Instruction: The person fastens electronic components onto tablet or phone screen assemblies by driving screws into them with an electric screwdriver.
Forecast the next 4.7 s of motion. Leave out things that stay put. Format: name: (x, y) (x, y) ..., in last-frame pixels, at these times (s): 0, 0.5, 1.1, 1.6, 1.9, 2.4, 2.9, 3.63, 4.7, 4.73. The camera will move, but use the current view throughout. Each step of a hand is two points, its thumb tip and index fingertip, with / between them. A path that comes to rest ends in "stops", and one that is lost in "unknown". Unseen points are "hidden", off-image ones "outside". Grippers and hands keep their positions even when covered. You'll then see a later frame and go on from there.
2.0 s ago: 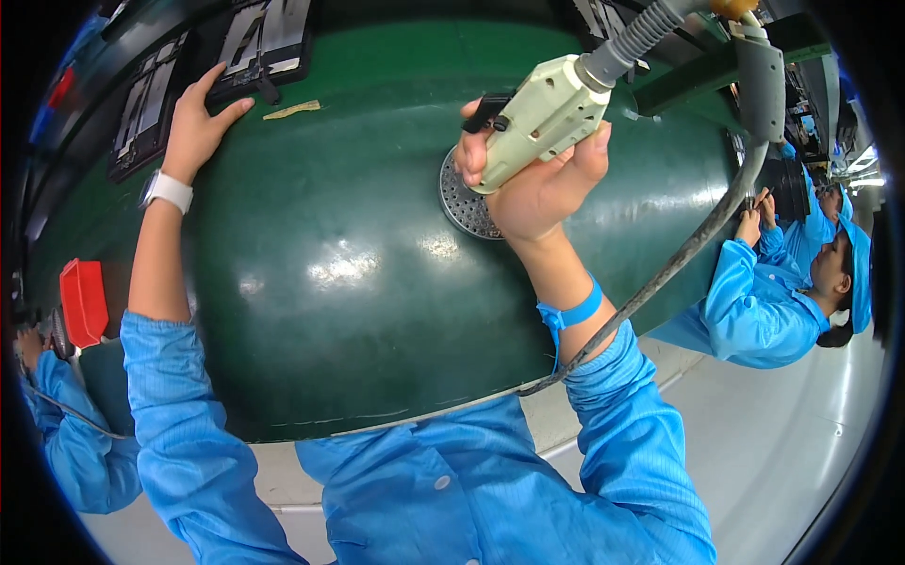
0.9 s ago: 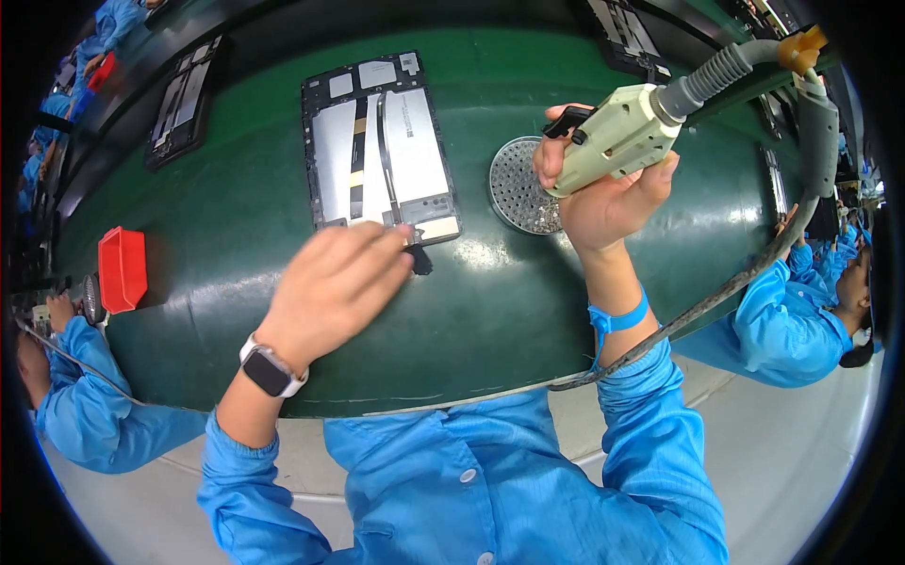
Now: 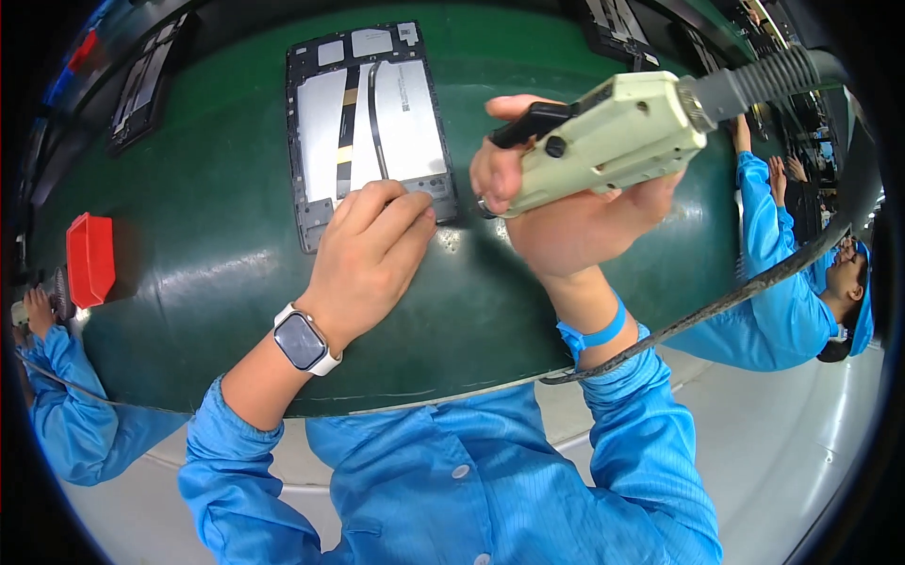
pale green electric screwdriver: (601, 138) (587, 132) (615, 108) (596, 97) (597, 97) (551, 102) (518, 107) (642, 115) stops
tablet screen assembly: (368, 134) (396, 133) (375, 113) (376, 111) (368, 116) (331, 121) (317, 127) (372, 107) (408, 102) (406, 103)
left hand: (420, 235)/(427, 216) (429, 233)/(442, 207) (415, 218)/(426, 196) (412, 222)/(424, 197) (411, 224)/(424, 199) (385, 234)/(377, 196) (381, 230)/(375, 195) (402, 217)/(401, 195) (380, 220)/(373, 186) (376, 220)/(368, 187)
right hand: (694, 167)/(505, 100) (674, 160)/(498, 105) (686, 133)/(549, 75) (672, 117)/(539, 72) (674, 119)/(540, 74) (665, 127)/(460, 73) (634, 118)/(418, 88) (720, 160)/(562, 78) (718, 153)/(568, 86) (720, 152)/(568, 86)

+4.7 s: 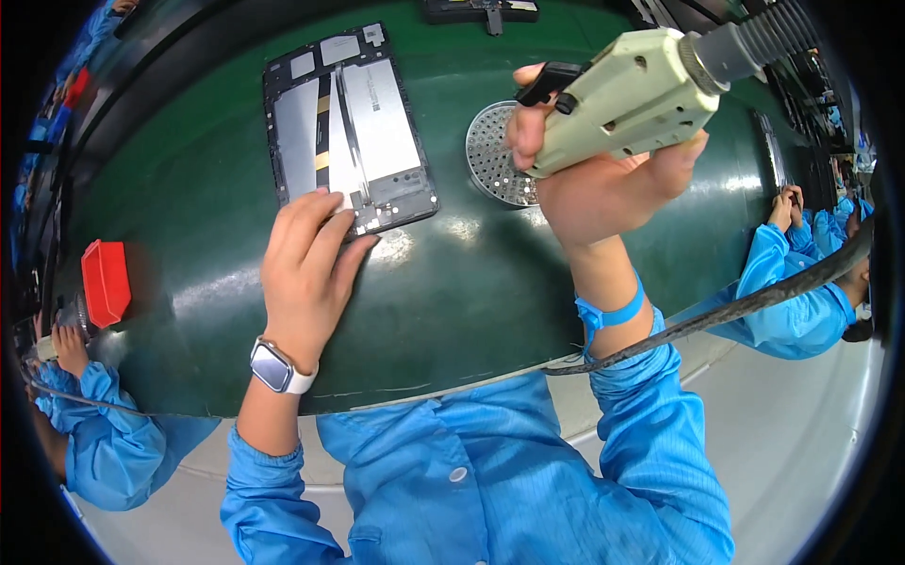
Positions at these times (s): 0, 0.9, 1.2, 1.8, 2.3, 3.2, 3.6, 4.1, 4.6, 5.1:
pale green electric screwdriver: (625, 102) (566, 74) (556, 69) (587, 92) (539, 84) (552, 78) (567, 94) (563, 82) (529, 87) (530, 88)
tablet screen assembly: (348, 134) (212, 52) (201, 48) (181, 55) stops
tablet screen assembly: (481, 8) (481, 8) (481, 8) outside (406, 51) (403, 52) (367, 76) (357, 83) (360, 92) (365, 94)
left hand: (360, 239)/(345, 210) (216, 99)/(204, 84) (227, 95)/(215, 77) (383, 18)/outside (291, 130)/(288, 105) (407, 172)/(414, 160) (418, 192)/(418, 173) (415, 193)/(417, 173) (414, 189)/(418, 170) (412, 190)/(420, 166)
right hand: (721, 145)/(533, 82) (652, 82)/(496, 65) (634, 81)/(493, 65) (654, 118)/(531, 70) (578, 92)/(503, 84) (607, 104)/(508, 71) (638, 109)/(505, 80) (650, 100)/(470, 76) (614, 100)/(461, 73) (622, 101)/(457, 73)

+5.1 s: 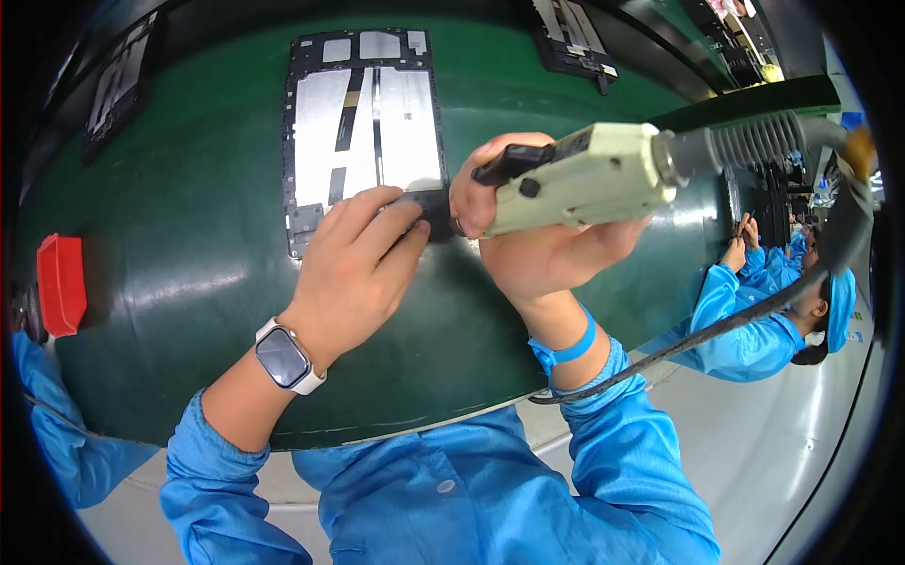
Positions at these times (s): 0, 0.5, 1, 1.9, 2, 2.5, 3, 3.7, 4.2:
pale green electric screwdriver: (580, 179) (629, 172) (632, 172) (607, 214) (577, 217) (564, 222) (565, 224) (553, 154) (545, 148)
tablet screen assembly: (365, 138) (366, 141) (377, 141) (335, 147) (324, 158) (324, 154) (320, 150) (314, 151) (326, 146)
left hand: (403, 254)/(416, 229) (403, 249)/(412, 231) (403, 249)/(412, 230) (408, 272)/(405, 243) (403, 274)/(396, 258) (401, 274)/(397, 260) (402, 273)/(395, 259) (372, 255)/(368, 221) (386, 250)/(386, 215)
right hand: (665, 209)/(496, 140) (694, 206)/(569, 131) (696, 211)/(583, 132) (721, 239)/(506, 113) (701, 251)/(455, 131) (690, 248)/(449, 140) (698, 254)/(449, 142) (658, 190)/(437, 112) (630, 185)/(434, 113)

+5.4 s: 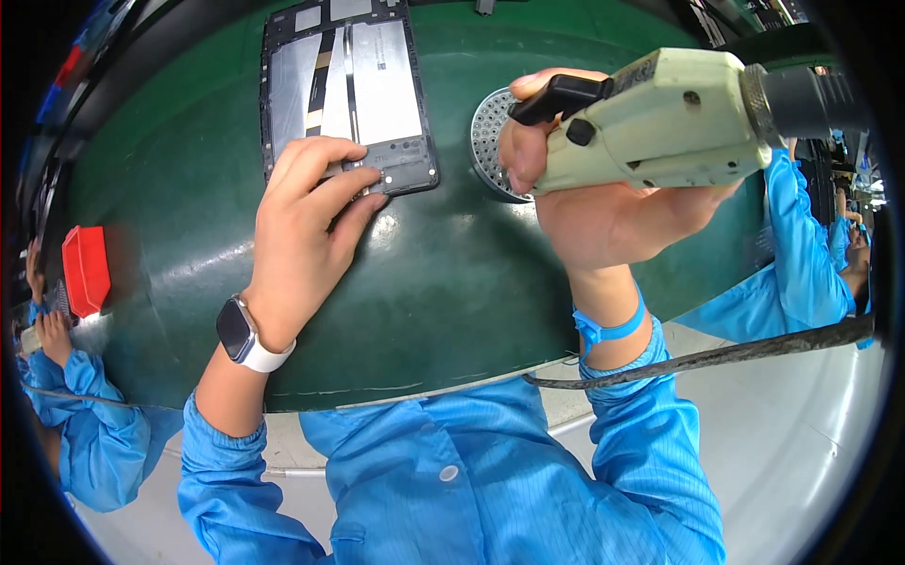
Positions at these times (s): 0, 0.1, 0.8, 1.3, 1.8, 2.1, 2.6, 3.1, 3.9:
pale green electric screwdriver: (651, 124) (645, 116) (668, 110) (673, 119) (683, 122) (685, 117) (653, 116) (599, 108) (655, 119)
tablet screen assembly: (344, 92) (343, 88) (385, 73) (380, 78) (373, 71) (252, 40) (210, 14) stops
tablet screen assembly: outside outside outside outside outside outside outside outside (404, 82)
left hand: (370, 202)/(365, 179) (366, 199)/(363, 175) (408, 181)/(409, 161) (402, 190)/(403, 170) (395, 195)/(390, 161) (245, 122)/(241, 99) (386, 19)/outside outside (423, 238)/(444, 217)
right hand: (750, 169)/(532, 70) (749, 169)/(526, 67) (759, 152)/(572, 65) (758, 174)/(589, 82) (775, 175)/(594, 68) (766, 175)/(609, 65) (744, 150)/(574, 82) (671, 127)/(542, 98) (705, 166)/(552, 76)

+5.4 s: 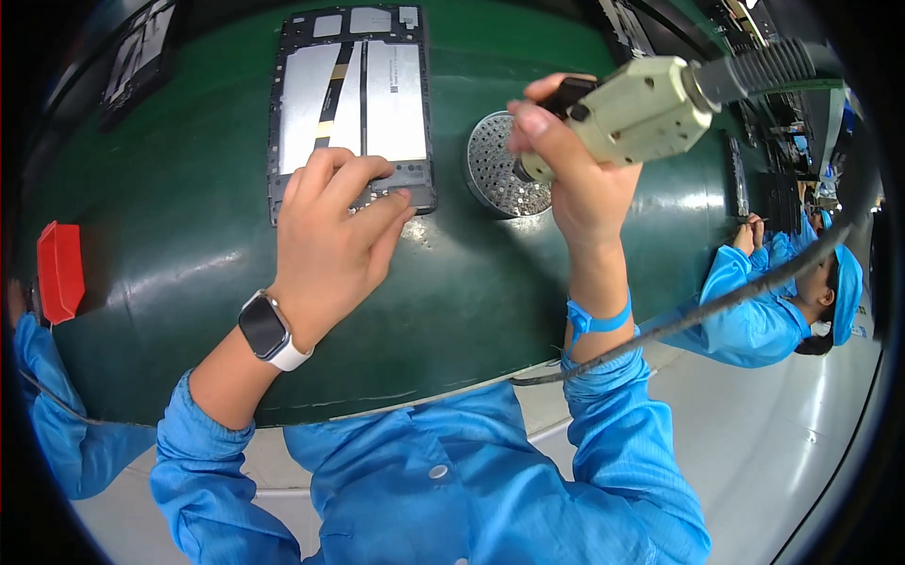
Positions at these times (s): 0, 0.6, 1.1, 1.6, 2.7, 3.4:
pale green electric screwdriver: (629, 116) (621, 105) (627, 109) (604, 143) (594, 202) (580, 211)
left hand: (393, 218)/(401, 197) (383, 222)/(397, 201) (382, 224)/(401, 199) (383, 231)/(397, 202) (398, 241)/(395, 232) (397, 246)/(387, 233)
right hand: (524, 109)/(539, 77) (541, 80)/(540, 79) (546, 84)/(543, 85) (475, 154)/(474, 104) (473, 214)/(454, 119) (435, 242)/(428, 169)

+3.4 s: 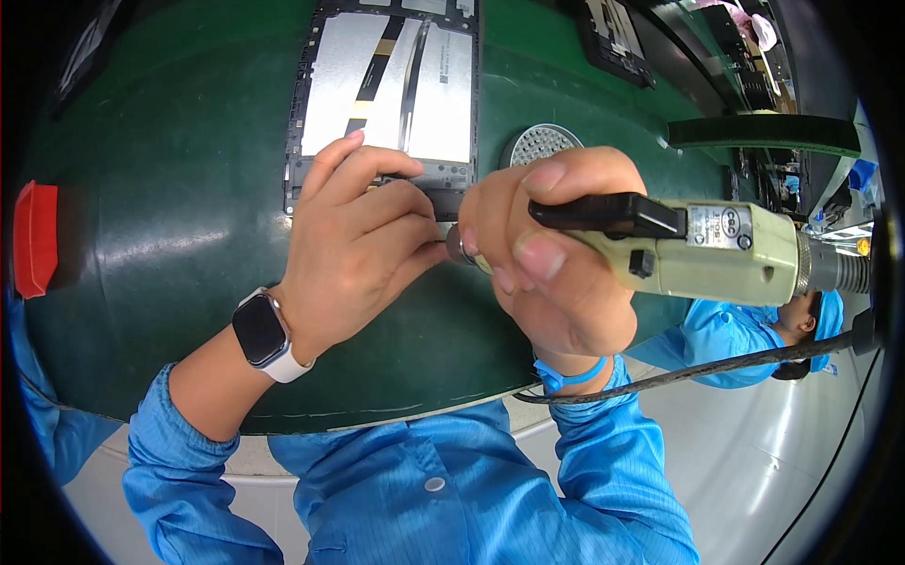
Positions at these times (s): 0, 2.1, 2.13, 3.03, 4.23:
pale green electric screwdriver: (679, 250) (679, 141) (680, 141) (677, 142) (678, 159)
left hand: (426, 248)/(421, 234) (59, 215)/(58, 209) (59, 216)/(58, 209) (63, 173)/(60, 163) (365, 220)/(391, 142)
right hand: (520, 256)/(534, 179) (608, 119)/(613, 99) (609, 119)/(613, 99) (612, 112)/(612, 88) (600, 137)/(611, 99)

